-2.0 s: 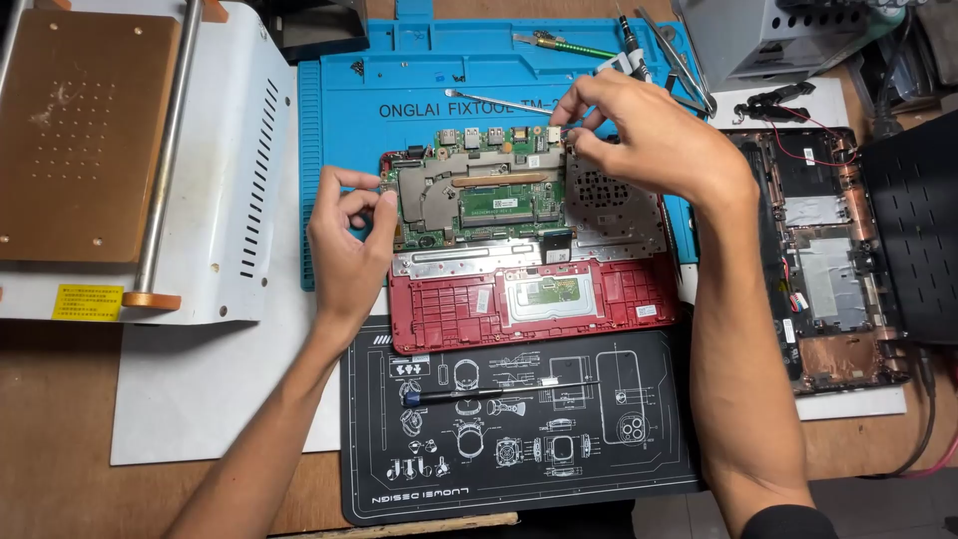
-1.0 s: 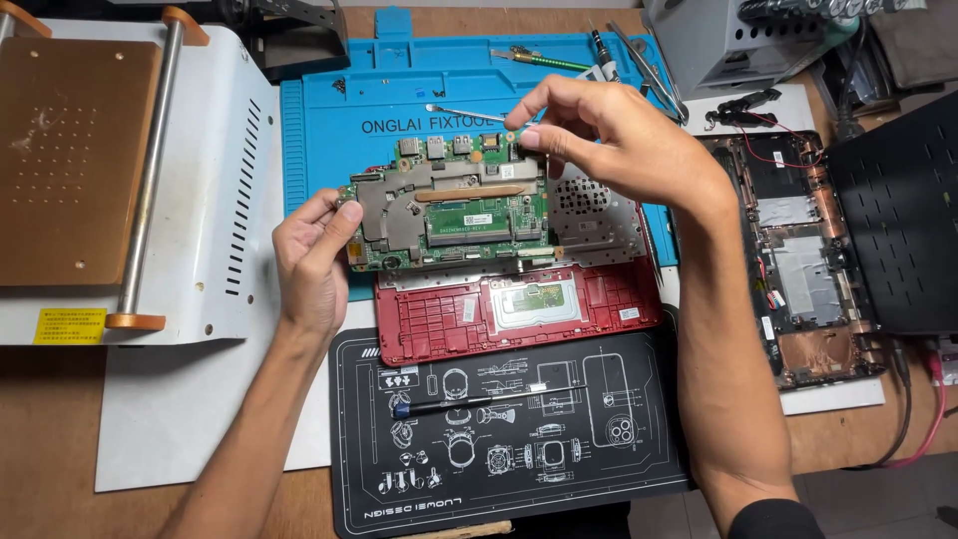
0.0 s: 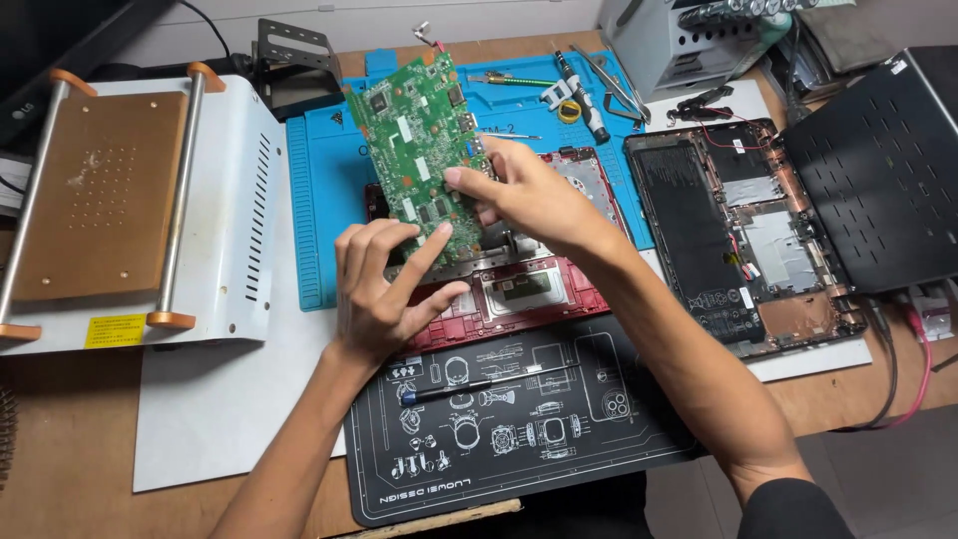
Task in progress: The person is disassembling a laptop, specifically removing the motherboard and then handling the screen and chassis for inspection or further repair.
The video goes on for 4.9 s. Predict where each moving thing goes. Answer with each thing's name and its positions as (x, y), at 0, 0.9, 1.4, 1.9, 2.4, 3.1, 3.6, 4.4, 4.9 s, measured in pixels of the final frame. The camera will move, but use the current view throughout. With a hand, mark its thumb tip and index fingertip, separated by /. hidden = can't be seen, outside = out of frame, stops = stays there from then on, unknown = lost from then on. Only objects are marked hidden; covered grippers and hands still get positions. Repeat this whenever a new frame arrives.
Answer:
green laptop motherboard: (422, 162) (772, 223) (784, 252) (782, 255) (786, 257) (786, 262) (775, 265) (793, 258) (791, 260)
left hand: (465, 285)/(447, 232) (790, 176)/(779, 162) (807, 199)/(803, 190) (793, 204)/(786, 194) (791, 204)/(784, 195) (785, 208)/(781, 193) (730, 208)/(757, 203) (774, 176)/(772, 177) (764, 163)/(772, 162)
right hand: (452, 177)/(455, 175) (836, 250)/(864, 196) (837, 288)/(876, 235) (836, 285)/(869, 233) (848, 282)/(863, 245) (824, 336)/(829, 309) (813, 338)/(826, 309) (797, 326)/(804, 268) (799, 323)/(805, 266)

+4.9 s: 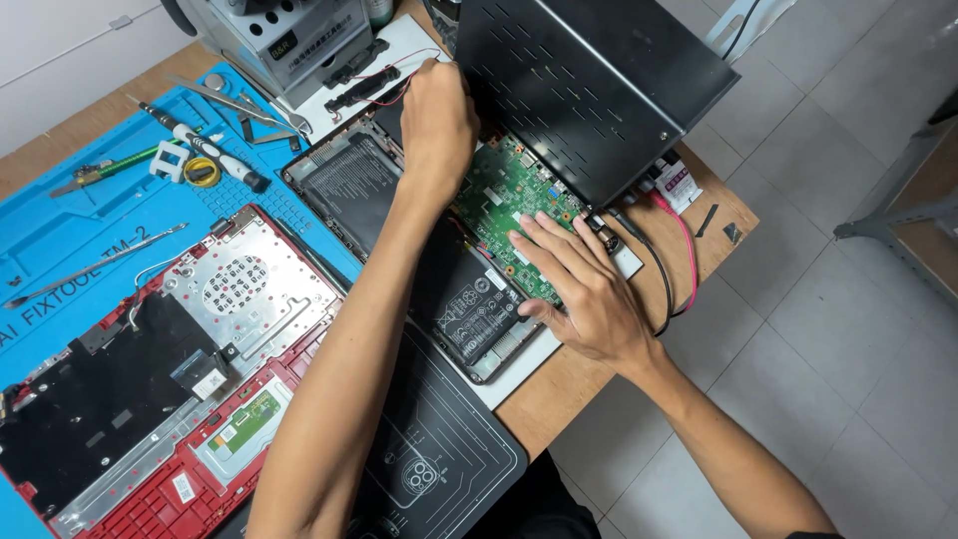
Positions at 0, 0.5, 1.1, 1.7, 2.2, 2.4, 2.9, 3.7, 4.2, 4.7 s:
left hand: (444, 117)/(448, 115) (440, 122)/(456, 107) (425, 136)/(453, 121) (468, 132)/(462, 129) (450, 132)/(461, 124) (445, 160)/(471, 118) (195, 326)/(217, 298) outside outside outside
right hand: (517, 314)/(509, 234) (516, 311)/(509, 234) (517, 308)/(510, 236) (514, 308)/(508, 236) (522, 306)/(510, 239) (519, 304)/(507, 244) (475, 261)/(479, 242) (210, 403)/(178, 382) (197, 432)/(163, 387) (210, 444)/(165, 399)

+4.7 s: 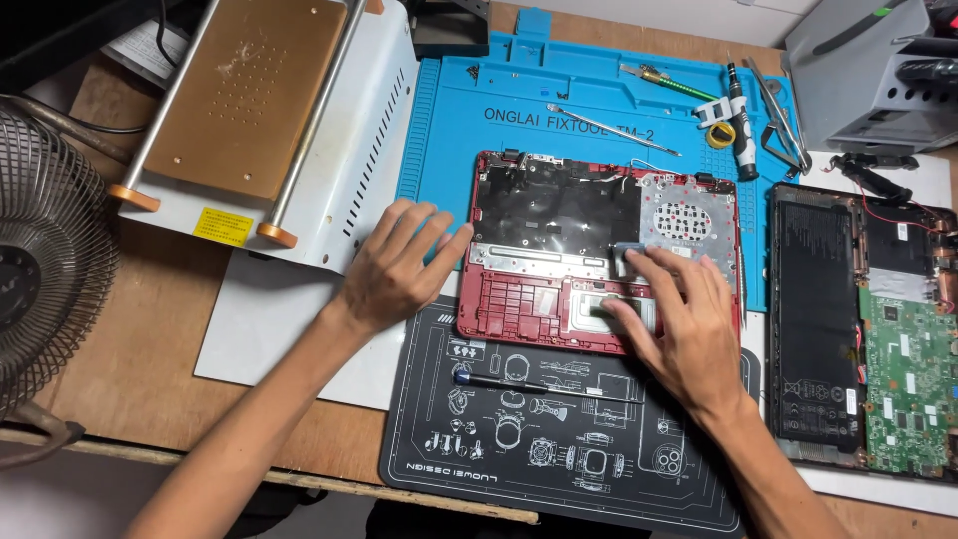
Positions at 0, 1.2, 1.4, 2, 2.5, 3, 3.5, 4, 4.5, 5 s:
black precision screwdriver with blue cap: (545, 389) (545, 389) (545, 389) (545, 389) (545, 389) (543, 388) (522, 392) (629, 59) (545, 69) (530, 72)
left hand: (442, 232)/(467, 232) (521, 196)/(519, 152) (512, 145)/(518, 145) (503, 128)/(517, 132) (513, 148)/(523, 153) (531, 157)/(529, 161) (481, 117)/(500, 122) (479, 150)/(513, 168) (465, 169)/(514, 173) (467, 167)/(510, 174)
right hand: (608, 303)/(629, 255) (600, 309)/(623, 259) (603, 308)/(627, 257) (573, 352)/(574, 326) (556, 367)/(558, 347) (547, 384)/(548, 359) (543, 383)/(515, 366) (633, 40)/outside (541, 78)/(588, 3) (523, 82)/(565, 14)

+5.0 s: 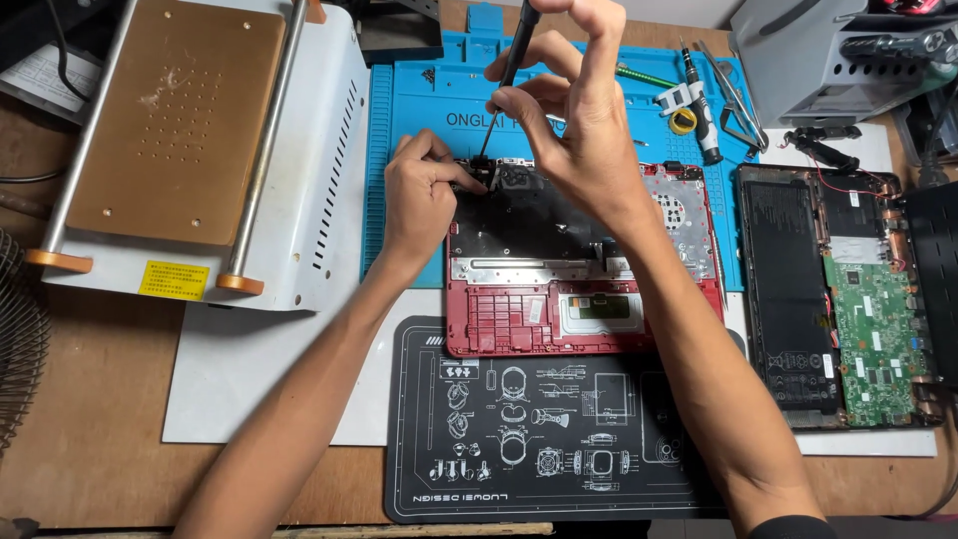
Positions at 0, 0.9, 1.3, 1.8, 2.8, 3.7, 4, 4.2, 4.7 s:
black precision screwdriver with blue cap: (506, 81) (495, 105) (493, 90) (494, 83) (501, 88) (495, 80) (497, 81) (488, 76) (541, 42)
left hand: (438, 178)/(485, 182) (409, 162)/(439, 126) (411, 161)/(444, 133) (424, 157)/(452, 141) (432, 150)/(454, 141) (434, 147)/(456, 143) (434, 147)/(454, 140) (436, 147)/(456, 143) (461, 146)/(459, 133)
right hand: (498, 91)/(543, 19) (475, 110)/(519, 37) (463, 66)/(511, 21) (478, 56)/(517, 4) (485, 66)/(519, 13) (504, 53)/(508, 7) (508, 58)/(507, 5) (492, 56)/outside outside

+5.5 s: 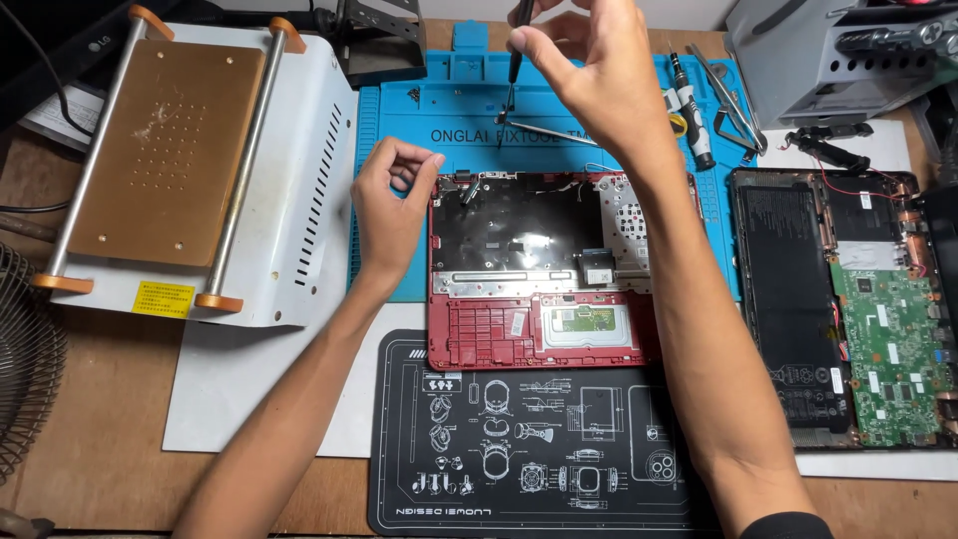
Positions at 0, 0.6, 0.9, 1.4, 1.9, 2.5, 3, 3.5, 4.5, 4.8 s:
black precision screwdriver with blue cap: (513, 72) (521, 66) (513, 64) (503, 63) (460, 57) (432, 97) (433, 92) (422, 107) (423, 124) (420, 130)
left hand: (438, 156)/(432, 167) (415, 101)/(405, 101) (419, 102)/(404, 106) (428, 177)/(427, 153) (407, 177)/(422, 167) (405, 191)/(426, 178) stops
right hand: (513, 35)/outside (516, 34)/outside (507, 36)/outside (492, 31)/outside (464, 31)/outside (434, 70)/(451, 1) (431, 77)/(449, 5) (413, 98)/(432, 29) (418, 94)/(438, 57) (409, 101)/(429, 66)

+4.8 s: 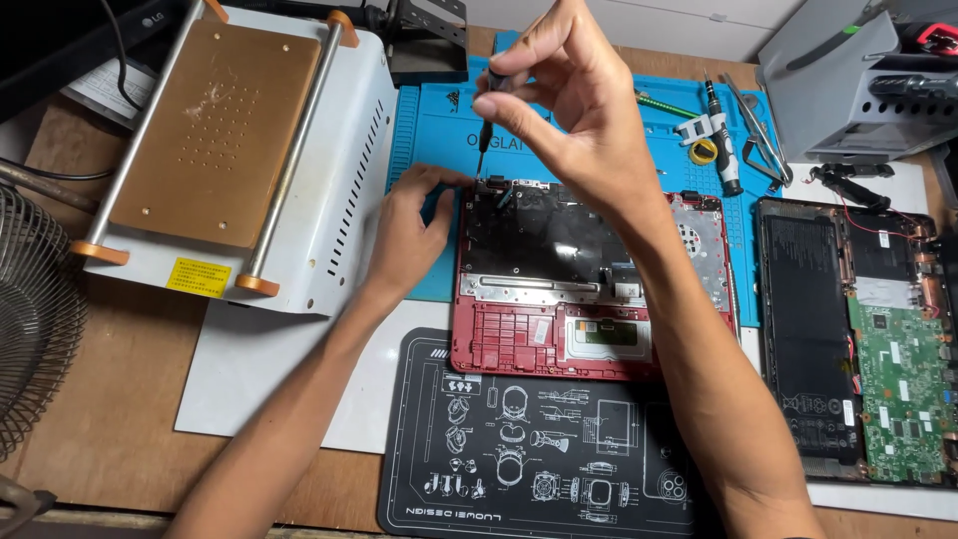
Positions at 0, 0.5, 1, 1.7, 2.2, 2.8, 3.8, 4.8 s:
black precision screwdriver with blue cap: (486, 130) (474, 144) (487, 124) (483, 130) (475, 133) (498, 103) (598, 77) (682, 59)
left hand: (446, 191)/(469, 183) (429, 189)/(461, 178) (440, 190)/(464, 187) (468, 201)/(472, 189) (456, 194)/(471, 185) (460, 191)/(469, 184) (450, 101)/(453, 101) (453, 97)/(465, 101)
right hand: (479, 102)/(505, 70) (457, 120)/(484, 87) (480, 98)/(511, 55) (477, 106)/(508, 58) (467, 115)/(503, 65) (507, 77)/(537, 13) (606, 48)/outside (717, 4)/outside

